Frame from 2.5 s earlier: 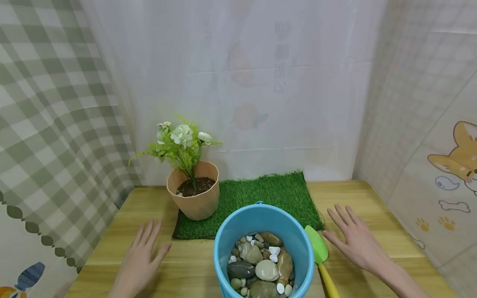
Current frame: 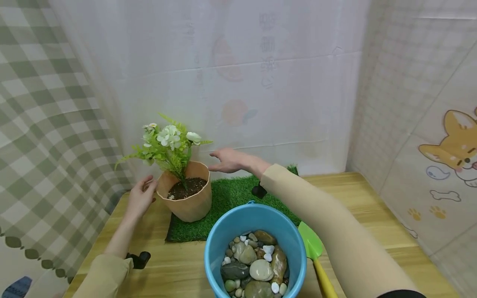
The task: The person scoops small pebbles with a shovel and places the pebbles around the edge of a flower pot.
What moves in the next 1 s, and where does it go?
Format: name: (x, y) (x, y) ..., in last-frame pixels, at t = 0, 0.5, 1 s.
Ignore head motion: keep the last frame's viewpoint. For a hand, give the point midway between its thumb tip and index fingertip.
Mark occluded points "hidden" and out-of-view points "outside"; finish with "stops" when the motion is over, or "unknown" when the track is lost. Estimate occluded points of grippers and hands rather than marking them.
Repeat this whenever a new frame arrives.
right hand: (203, 162) (197, 171) (200, 175)

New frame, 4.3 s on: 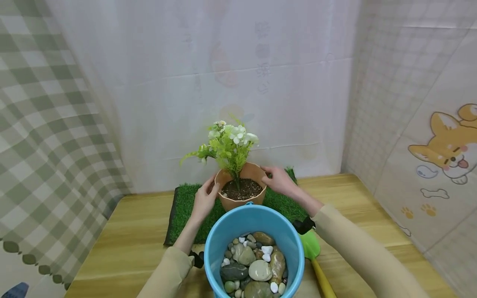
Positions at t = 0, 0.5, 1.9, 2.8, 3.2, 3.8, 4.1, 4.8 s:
green shovel with yellow handle: (313, 258) (313, 258) (313, 258) (313, 258) (313, 258) (315, 261) (317, 261) (326, 250)
left hand: (213, 180) (213, 179) (204, 206) (217, 222) stops
right hand: (259, 173) (259, 171) (289, 200) (312, 251) (314, 263) (319, 283) (326, 279) (331, 253)

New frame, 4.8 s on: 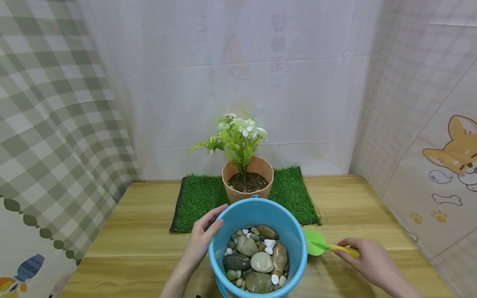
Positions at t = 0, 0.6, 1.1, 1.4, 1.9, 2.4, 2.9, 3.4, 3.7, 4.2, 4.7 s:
green shovel with yellow handle: (328, 246) (337, 222) (320, 219) (305, 222) (289, 232) (292, 234) (289, 239) (288, 241) (289, 240) (282, 247) (266, 251)
right hand: (334, 252) (349, 230) (332, 227) (316, 228) (297, 238) (302, 245) (303, 244) (309, 242) (300, 246) (287, 253) (267, 258)

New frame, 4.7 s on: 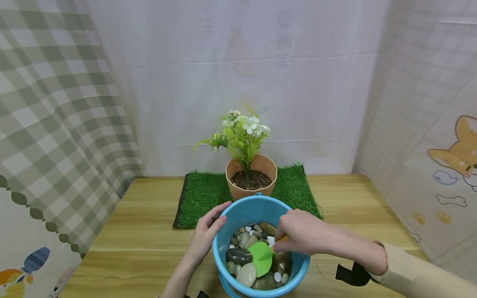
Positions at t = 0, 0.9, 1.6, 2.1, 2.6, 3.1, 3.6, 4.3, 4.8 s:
green shovel with yellow handle: (270, 248) (264, 246) (265, 239) (271, 235) (274, 232) (282, 228) (288, 213) (279, 182) (270, 174)
dark gray pebble with small pale pebble: (238, 256) (238, 254) (236, 244) (239, 240) (243, 233) (251, 228) (257, 211) (255, 177) (250, 171)
right hand: (271, 255) (269, 254) (267, 240) (273, 236) (279, 232) (287, 230) (296, 216) (286, 183) (275, 175)

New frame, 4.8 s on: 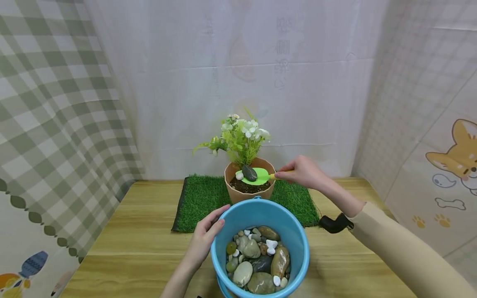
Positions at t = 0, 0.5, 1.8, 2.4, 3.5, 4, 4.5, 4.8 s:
green shovel with yellow handle: (268, 177) (262, 177) (253, 177) (258, 180) (278, 173) (281, 185) (282, 213) (285, 228)
dark gray pebble with small pale pebble: (248, 174) (244, 175) (238, 179) stops
right hand: (274, 178) (265, 179) (254, 179) (261, 178) (281, 175) (284, 189) (285, 220) (292, 234)

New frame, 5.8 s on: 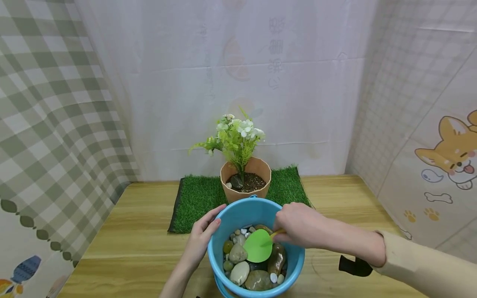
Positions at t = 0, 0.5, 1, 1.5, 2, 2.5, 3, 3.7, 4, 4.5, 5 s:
green shovel with yellow handle: (270, 238) (261, 241) (260, 244) (260, 245) (258, 243) (261, 242) (270, 237) (281, 208) (281, 191) (278, 177) (276, 170)
tan pebble with small white pebble: (238, 252) (236, 253) (235, 254) (235, 253) (232, 255) (231, 254) (237, 246) (248, 209) (252, 188) (254, 173) (254, 168)
right hand: (275, 245) (261, 247) (260, 249) (260, 248) (259, 246) (263, 243) (274, 238) (289, 209) (289, 193) (284, 178) (280, 172)

